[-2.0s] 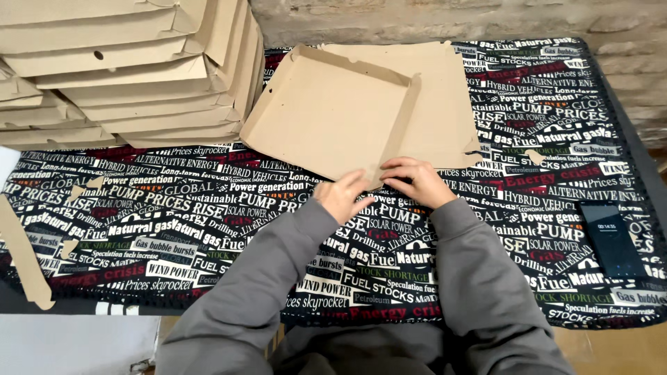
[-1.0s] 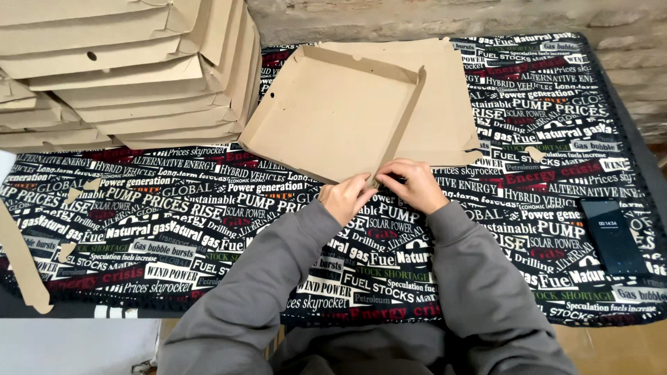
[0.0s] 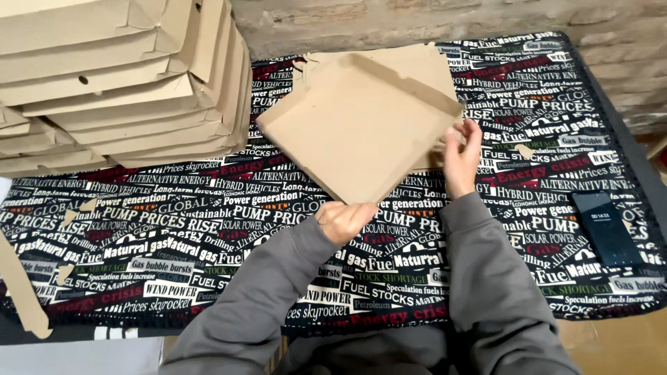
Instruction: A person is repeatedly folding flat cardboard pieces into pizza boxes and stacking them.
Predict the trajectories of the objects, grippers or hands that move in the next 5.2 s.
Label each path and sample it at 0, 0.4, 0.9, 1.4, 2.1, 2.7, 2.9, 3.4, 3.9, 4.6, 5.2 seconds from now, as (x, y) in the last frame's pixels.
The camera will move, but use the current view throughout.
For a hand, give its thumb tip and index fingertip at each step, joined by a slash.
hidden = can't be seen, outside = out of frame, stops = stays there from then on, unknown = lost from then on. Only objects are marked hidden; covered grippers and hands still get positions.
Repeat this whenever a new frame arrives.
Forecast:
cardboard pizza box lid: (360, 127) (385, 129) (385, 135) (389, 134) (380, 115) outside outside outside outside outside outside
cardboard pizza box base: (417, 68) (417, 68) (417, 68) (417, 68) (417, 68) (417, 68) (417, 68) (417, 68) (417, 68) (377, 113) (382, 106)
left hand: (372, 210)/(372, 209) (377, 217)/(372, 216) (374, 217)/(370, 215) (371, 210)/(366, 206) (316, 168)/(316, 164) (176, 117)/(170, 119) (50, 80)/(24, 73) (71, 22)/outside outside (312, 164)/(309, 157) (309, 158)/(313, 160)
right hand: (451, 130)/(465, 120) (492, 126)/(482, 122) (490, 130)/(478, 125) (496, 130)/(482, 127) (500, 123)/(472, 126) (471, 125)/(462, 129) (465, 125)/(456, 129) (444, 132)/(441, 131) (432, 140)/(429, 137) (410, 163)/(415, 149) (392, 165)/(390, 160)

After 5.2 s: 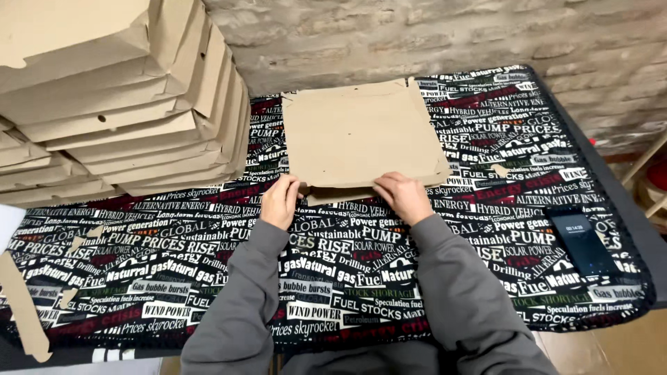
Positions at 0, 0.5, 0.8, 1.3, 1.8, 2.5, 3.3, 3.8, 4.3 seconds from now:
cardboard pizza box base: (363, 135) (362, 138) (359, 142) (359, 145) (315, 155) (314, 151) (318, 153) stops
left hand: (297, 183)/(301, 184) (311, 203)/(311, 194) (313, 195)/(313, 189) (321, 203)/(318, 193) (260, 191)/(259, 178) (349, 219)/(325, 208) (345, 214)/(339, 214) (347, 218)/(337, 218) (350, 220)/(339, 224)
right hand: (374, 187)/(373, 183) (380, 181)/(385, 178) (370, 190)/(374, 188) (368, 195)/(365, 190) (391, 189)/(384, 179) (363, 203)/(360, 200) (356, 201)/(350, 199) (363, 209)/(352, 197) (359, 212)/(350, 203)

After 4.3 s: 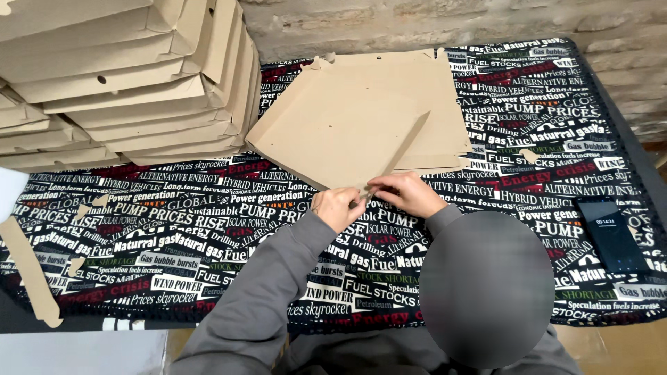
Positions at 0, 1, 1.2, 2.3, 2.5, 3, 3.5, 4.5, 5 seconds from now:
cardboard pizza box lid: (63, 6) (63, 6) (63, 6) (63, 6) (63, 6) (63, 6) (63, 6) (63, 6) outside
cardboard pizza box base: (337, 129) (352, 146) (366, 185) (357, 223) (355, 224) (350, 224) (341, 180) (361, 130) (361, 130)
left hand: (366, 201)/(353, 204) (337, 227)/(336, 222) (308, 261)/(303, 258) (279, 295)/(278, 293) (279, 295)/(278, 293) (280, 296)/(279, 294) (272, 263)/(270, 258) (233, 96)/(214, 75) (196, 16)/outside
right hand: (376, 193)/(368, 183) (451, 142)/(447, 132) (456, 145)/(455, 137) (433, 151)/(431, 152) (420, 159)/(415, 160) (413, 153)/(407, 154) (455, 133)/(452, 126) (436, 150)/(442, 145) (436, 150)/(442, 148)

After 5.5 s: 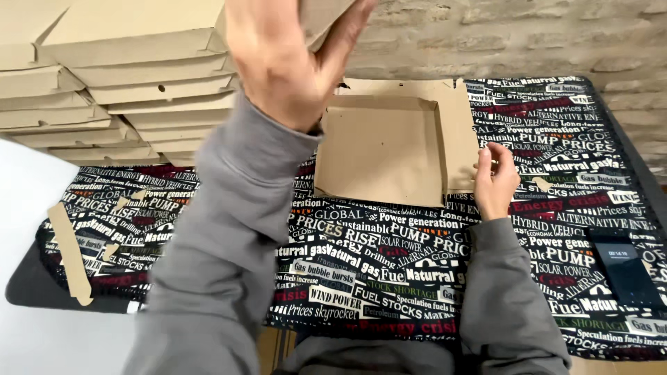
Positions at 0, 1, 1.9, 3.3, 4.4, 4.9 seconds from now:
cardboard pizza box lid: (233, 68) (393, 136) (384, 137) (342, 142) (370, 134) (367, 101)
cardboard pizza box base: (380, 149) (387, 200) hidden hidden hidden hidden
right hand: (486, 152)/(486, 146) (450, 179)/(460, 186) (431, 180)/(446, 183) (438, 171)/(441, 162) (443, 168)/(450, 148) (481, 184)/(456, 141)

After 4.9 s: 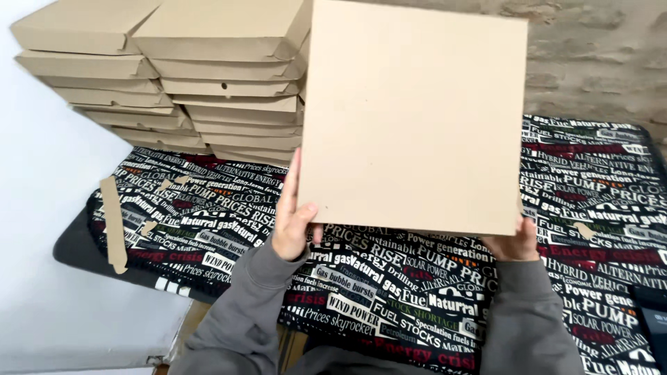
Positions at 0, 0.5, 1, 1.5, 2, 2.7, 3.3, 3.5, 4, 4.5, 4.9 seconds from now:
cardboard pizza box lid: (415, 117) (101, 37) (64, 30) (55, 32) hidden hidden hidden hidden hidden hidden hidden
cardboard pizza box blank: (512, 156) (512, 156) (512, 156) (512, 156) (512, 156) (446, 151) (442, 164) (441, 166) (444, 164) (440, 174) (446, 179)
left hand: (311, 201)/(293, 148) (96, 75)/(46, 70) (101, 19)/(48, 28) (116, 37)/(119, 11) unknown
right hand: (520, 214)/(498, 167) (492, 202)/(471, 176) (478, 201)/(457, 183) (471, 204)/(454, 189) (454, 213)/(458, 195) (467, 201)/(466, 199) (462, 214)/(460, 213) (462, 215)/(459, 212) (462, 220)/(450, 214) (473, 225)/(466, 226) (461, 218)/(462, 202)

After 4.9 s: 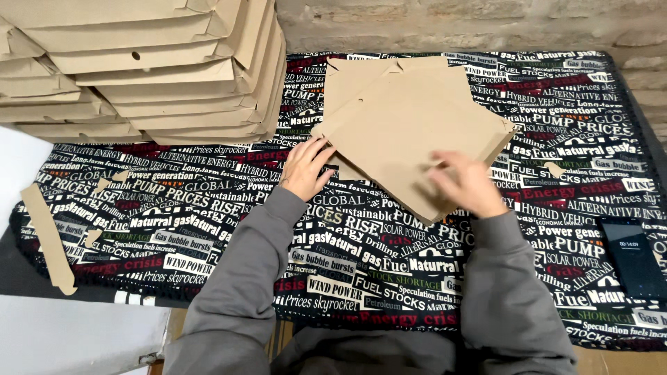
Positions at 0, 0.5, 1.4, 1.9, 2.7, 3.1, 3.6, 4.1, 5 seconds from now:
cardboard pizza box blank: (412, 141) (404, 130) (399, 125) (402, 130) (411, 142) (414, 135) (415, 133) (418, 135) (403, 109)
left hand: (332, 169)/(335, 145) (316, 163)/(319, 156) (340, 176)/(343, 173) (324, 167)/(342, 155) (341, 193)/(338, 166) (321, 188)/(325, 176) (345, 175)/(345, 173) (350, 180)/(352, 175) (344, 169)/(341, 166)
right hand: (432, 177)/(432, 159) (433, 194)/(418, 188) (444, 182)/(433, 179) (445, 185)/(432, 184) (412, 208)/(403, 197) (429, 194)/(420, 189) (431, 194)/(422, 189) (430, 193)/(421, 189) (380, 245)/(374, 242)

